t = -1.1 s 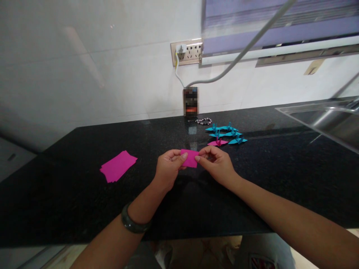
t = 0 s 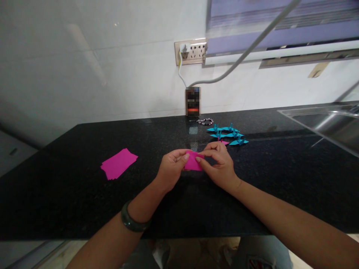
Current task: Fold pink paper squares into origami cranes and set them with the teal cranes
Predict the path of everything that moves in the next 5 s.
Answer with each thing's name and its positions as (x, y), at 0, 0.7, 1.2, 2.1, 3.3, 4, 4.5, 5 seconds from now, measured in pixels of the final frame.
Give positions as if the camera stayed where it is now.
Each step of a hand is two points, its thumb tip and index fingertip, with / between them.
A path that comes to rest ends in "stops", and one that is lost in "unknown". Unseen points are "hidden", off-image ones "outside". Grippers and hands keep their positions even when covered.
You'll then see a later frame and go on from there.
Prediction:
folded pink paper: (193, 161) (192, 162) (191, 163) (190, 164) (191, 165) (191, 166) (193, 169) (191, 162)
left hand: (191, 156)/(192, 152) (189, 156)/(194, 153) (189, 155)/(194, 154) (188, 153)/(190, 159) (188, 154)/(190, 157) (184, 150)/(189, 162) (193, 158)/(192, 162) (189, 154)/(188, 158)
right hand: (200, 158)/(199, 155) (200, 161)/(194, 158) (198, 166)/(191, 161) (196, 169)/(190, 162) (192, 168)/(198, 169) (192, 169)/(200, 171) (193, 164)/(200, 171) (195, 162)/(201, 168)

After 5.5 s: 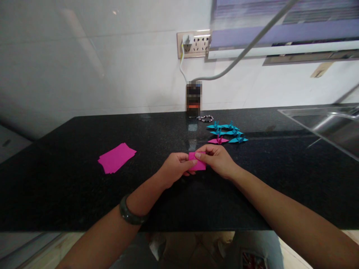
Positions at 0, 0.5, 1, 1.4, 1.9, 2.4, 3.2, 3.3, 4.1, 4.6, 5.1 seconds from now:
folded pink paper: (197, 161) (190, 155) (191, 154) (189, 153) (190, 154) (193, 154) (193, 161) (193, 160) (191, 160) (192, 161) (192, 157)
left hand: (198, 162)/(198, 165) (189, 153)/(188, 160) (191, 153)/(189, 160) (189, 151)/(188, 159) (190, 152)/(188, 159) (195, 155)/(192, 160) (193, 156)/(190, 158) (193, 155)/(191, 157) (192, 155)/(190, 158) (192, 155)/(191, 158) (189, 150)/(192, 154)
right hand: (197, 154)/(196, 155) (199, 165)/(196, 154) (198, 159)/(194, 158) (200, 162)/(194, 156) (198, 162)/(194, 159) (199, 154)/(197, 156) (195, 158)/(196, 159) (195, 157)/(197, 159) (194, 159)/(198, 166) (194, 161)/(197, 166) (194, 158)/(195, 161)

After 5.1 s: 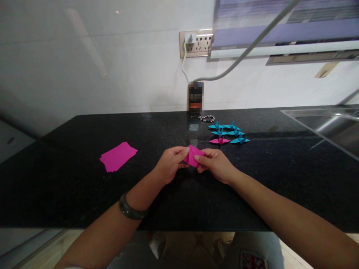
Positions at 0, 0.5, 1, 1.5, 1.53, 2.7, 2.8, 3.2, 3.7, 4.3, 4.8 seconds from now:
left hand: (190, 149)/(193, 153) (192, 151)/(194, 154) (191, 151)/(191, 155) (192, 150)/(195, 156) (192, 150)/(195, 156) (197, 158)/(197, 160) (197, 158)/(198, 161) (196, 159)/(197, 161) stops

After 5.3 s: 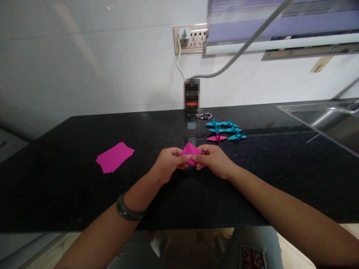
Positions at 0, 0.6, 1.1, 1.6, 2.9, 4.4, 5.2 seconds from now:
right hand: (192, 158)/(192, 157) (194, 164)/(196, 164) (194, 164)/(196, 166) (194, 167)/(194, 168) (194, 159)/(195, 161) (193, 166)/(195, 167) (193, 153)/(198, 159)

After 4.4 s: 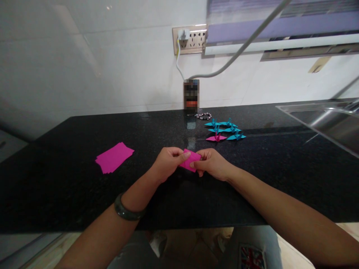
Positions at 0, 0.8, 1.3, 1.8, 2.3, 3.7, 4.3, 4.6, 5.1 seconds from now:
folded pink paper: (190, 160) (189, 150) (189, 152) (190, 147) (184, 149) (186, 157) stops
left hand: (191, 152)/(188, 160) (190, 151)/(190, 158) (190, 152)/(190, 155) (190, 150)/(188, 149) (187, 147)/(191, 147) (186, 149)/(189, 148) stops
right hand: (193, 166)/(195, 167) (193, 153)/(197, 159) (193, 154)/(197, 162) (195, 153)/(195, 154) (191, 160)/(190, 155) (195, 158)/(188, 152) (194, 160)/(187, 156) (193, 162)/(186, 157) (191, 155)/(195, 162)

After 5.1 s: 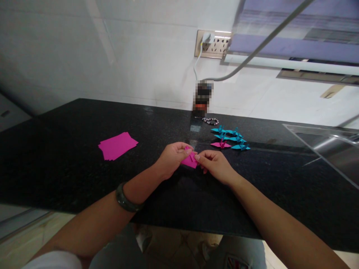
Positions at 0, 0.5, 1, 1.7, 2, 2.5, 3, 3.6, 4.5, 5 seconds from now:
folded pink paper: (190, 158) (191, 159) (190, 160) (192, 160) (192, 161) (195, 158) (193, 159) (194, 155) stops
left hand: (194, 151)/(194, 150) (194, 152)/(194, 150) (196, 152)/(194, 152) (196, 152)/(196, 155) (196, 153)/(195, 154) (195, 151)/(193, 153) (192, 144)/(194, 156) (194, 151)/(196, 153) (196, 151)/(198, 150) (196, 158)/(198, 152)
right hand: (197, 157)/(199, 165) (197, 158)/(200, 166) (196, 159)/(199, 166) (196, 157)/(198, 165) (194, 158)/(195, 164) (200, 153)/(200, 158) (199, 155)/(200, 160) (204, 157)/(198, 148) (200, 155)/(199, 159) (201, 154)/(201, 151)

